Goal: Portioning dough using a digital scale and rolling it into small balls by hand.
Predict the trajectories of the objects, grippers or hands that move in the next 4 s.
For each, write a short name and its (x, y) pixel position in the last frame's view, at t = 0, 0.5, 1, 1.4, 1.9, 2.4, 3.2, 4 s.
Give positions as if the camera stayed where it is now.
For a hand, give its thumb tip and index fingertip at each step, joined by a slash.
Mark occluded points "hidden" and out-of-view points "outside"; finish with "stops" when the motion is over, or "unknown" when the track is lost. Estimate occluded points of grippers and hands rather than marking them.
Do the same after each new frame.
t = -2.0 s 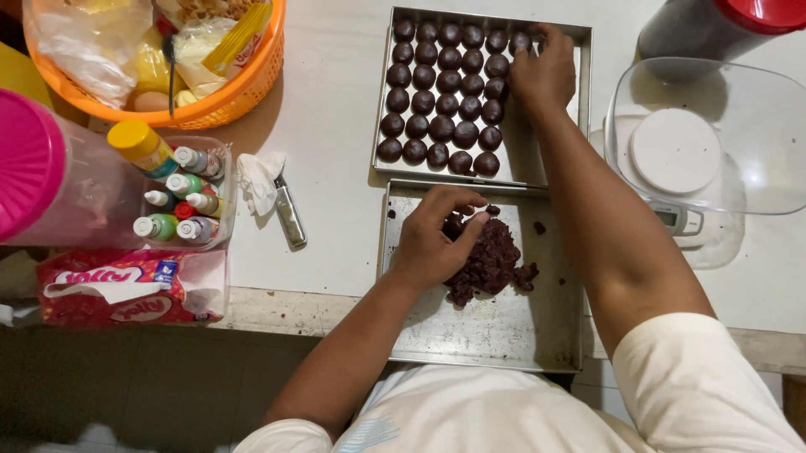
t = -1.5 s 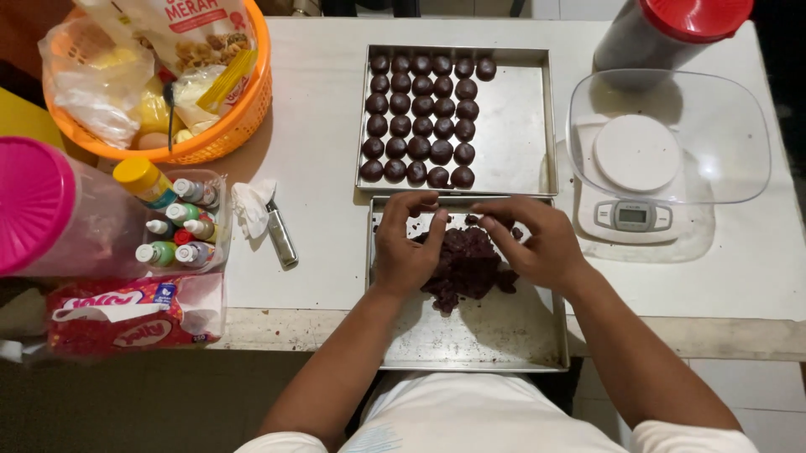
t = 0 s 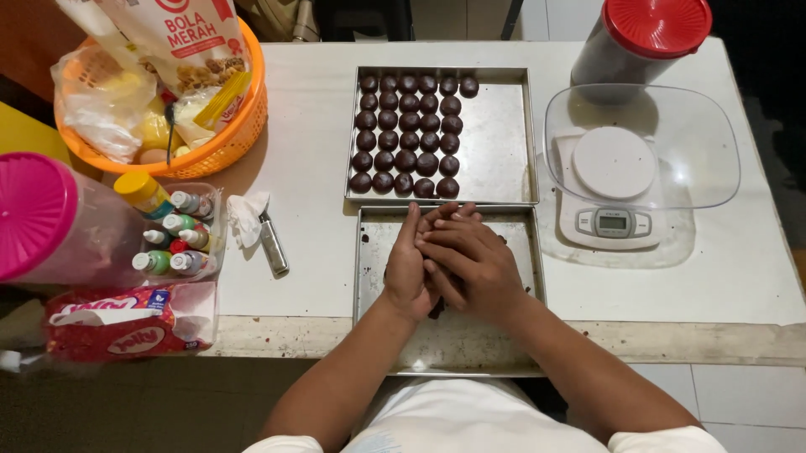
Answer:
smooth dark dough ball: hidden hidden hidden (447, 267) hidden hidden (404, 241) (414, 243)
left hand: (414, 204)/(459, 203) (410, 205)/(464, 191) (447, 237)/(476, 227) (443, 241)/(460, 231) (414, 221)/(452, 202) (374, 236)/(409, 185) (400, 202)/(402, 196) (411, 212)/(421, 207)
right hand: (423, 259)/(417, 245) (423, 265)/(399, 216) (435, 237)/(414, 187) (447, 227)/(432, 182) (420, 280)/(404, 217) (395, 301)/(365, 245) (442, 290)/(431, 270) (459, 275)/(456, 260)

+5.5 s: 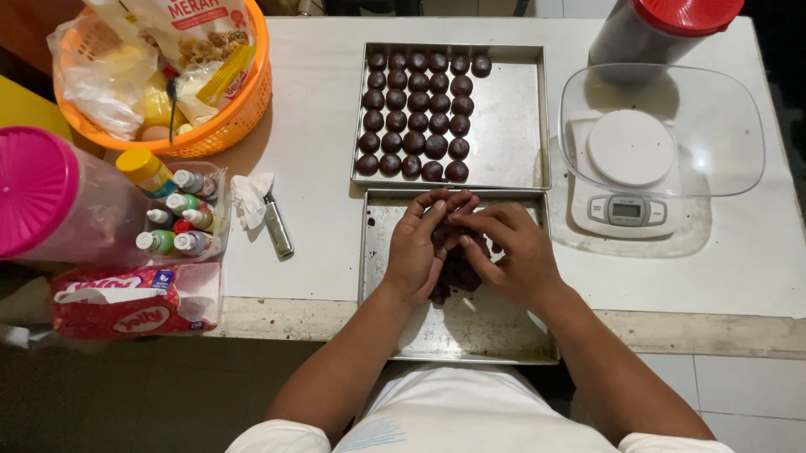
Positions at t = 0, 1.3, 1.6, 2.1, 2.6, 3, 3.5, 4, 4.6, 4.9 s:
smooth dark dough ball: (445, 232) hidden hidden hidden (465, 226) (470, 232) (451, 230) (475, 232) (459, 230) (460, 226)
left hand: (438, 206)/(443, 193) (391, 210)/(433, 166) (396, 230)/(435, 186) (456, 227)/(469, 217) (471, 210)/(470, 203) (473, 227)/(466, 212) (447, 206)/(464, 201) (467, 227)/(474, 193) (470, 235)/(471, 211) (473, 232)/(461, 209)
right hand: (464, 232)/(458, 217) (408, 320)/(378, 239) (403, 284)/(376, 207) (463, 201)/(449, 147) (467, 231)/(473, 206) (481, 230)/(480, 218) (497, 211)/(488, 200) (477, 236)/(482, 215) (491, 227)/(485, 217) (476, 230)/(477, 215)

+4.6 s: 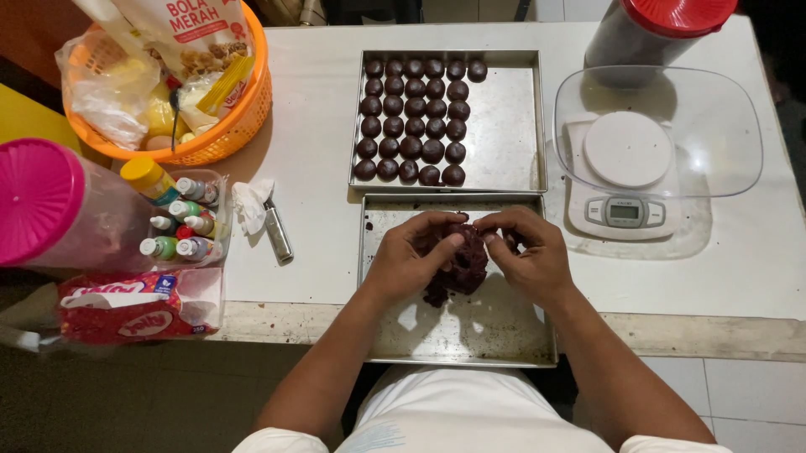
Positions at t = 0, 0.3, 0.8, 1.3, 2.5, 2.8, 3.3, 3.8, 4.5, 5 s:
smooth dark dough ball: (451, 235) (452, 231) (458, 239) (438, 234) (416, 251) (409, 256) (428, 271) (636, 135) (622, 154) (653, 134)
left hand: (462, 239)/(463, 216) (464, 236)/(454, 214) (470, 242)/(463, 223) (450, 236)/(456, 213) (351, 199)/(417, 164) (341, 203)/(405, 167) (359, 206)/(427, 171) (452, 262)/(442, 226) (446, 264)/(442, 235) (450, 270)/(443, 235)
right hand: (483, 231)/(477, 222) (467, 235)/(467, 220) (470, 239)/(467, 231) (473, 229)/(478, 223) (422, 281)/(404, 238) (411, 290)/(402, 237) (427, 281)/(424, 250) (629, 139)/(631, 126) (622, 146)/(634, 131) (647, 144)/(650, 144)

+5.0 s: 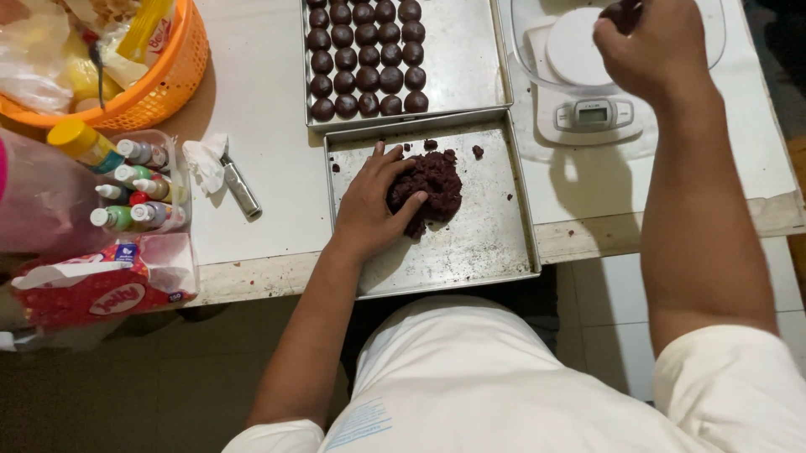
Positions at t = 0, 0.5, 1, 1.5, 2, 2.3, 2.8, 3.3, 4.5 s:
smooth dark dough ball: (615, 18) (578, 65) (545, 106) (516, 144) (465, 155) (466, 156) (469, 153) outside (593, 43)
left hand: (424, 196)/(413, 163) (428, 198)/(413, 164) (431, 195)/(418, 164) (424, 187)/(415, 161) (423, 184)/(417, 162) (425, 186)/(419, 164) (431, 193)/(420, 170) (419, 180)/(406, 170) (418, 176)/(408, 172)
right hand: (609, 30)/(612, 30) (554, 154)/(555, 124) (557, 154)/(557, 123) (508, 146)/(506, 128) (461, 161)/(460, 146) (461, 162)/(458, 144) (460, 158)/(467, 148) (625, 3)/(630, 2) (477, 161)/(473, 149)

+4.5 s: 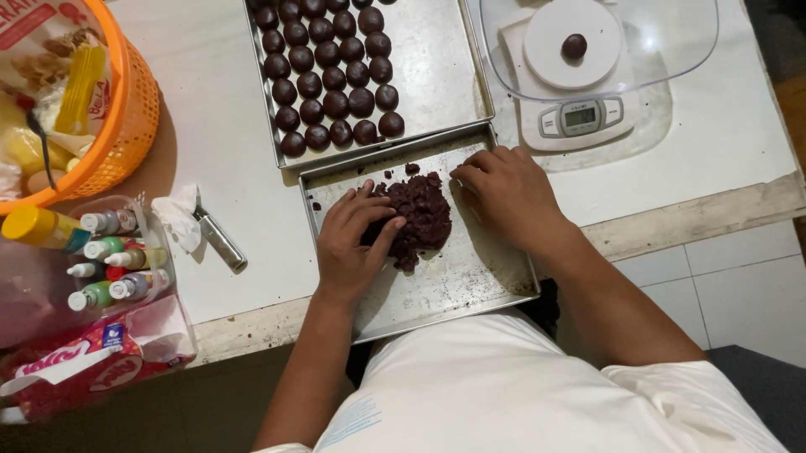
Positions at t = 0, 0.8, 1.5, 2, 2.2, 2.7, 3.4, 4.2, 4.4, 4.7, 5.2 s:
small dark dough scrap: hidden hidden hidden (532, 82) (575, 62) (538, 66) (538, 66) (534, 70) hidden hidden hidden
left hand: (403, 220)/(393, 215) (402, 217)/(390, 220) (393, 214)/(385, 217) (389, 215)/(383, 216) (389, 216)/(382, 216) (397, 217)/(381, 222) (399, 215)/(385, 224) (399, 230)/(389, 228) (399, 231)/(389, 227) (396, 232)/(389, 231) (322, 171)/(377, 149)
right hand: (464, 187)/(458, 176) (459, 184)/(448, 172) (422, 171)/(413, 170) (541, 100)/(538, 85) (591, 54)/(596, 37) (595, 95)/(602, 87) (448, 206)/(446, 194) (532, 64)/(557, 51) (525, 70)/(544, 59) (537, 71)/(531, 67) (410, 192)/(389, 176)

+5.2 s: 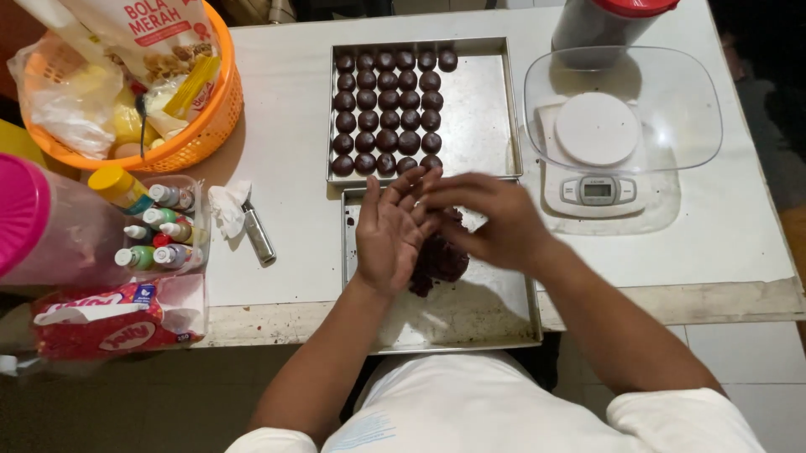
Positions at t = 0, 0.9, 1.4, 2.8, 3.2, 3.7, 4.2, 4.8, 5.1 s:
left hand: (370, 177)/(419, 170) (372, 192)/(425, 158) (377, 262)/(362, 189) (348, 197)/(414, 155) (374, 213)/(449, 172) (383, 215)/(466, 181) (379, 213)/(457, 177) (385, 199)/(476, 181) (388, 197)/(474, 186)
right hand: (441, 210)/(427, 191) (387, 233)/(362, 177) (385, 267)/(355, 198) (366, 282)/(340, 211) (364, 244)/(349, 169) (371, 247)/(355, 172) (367, 287)/(333, 204) (361, 350)/(306, 270) (398, 295)/(340, 242)

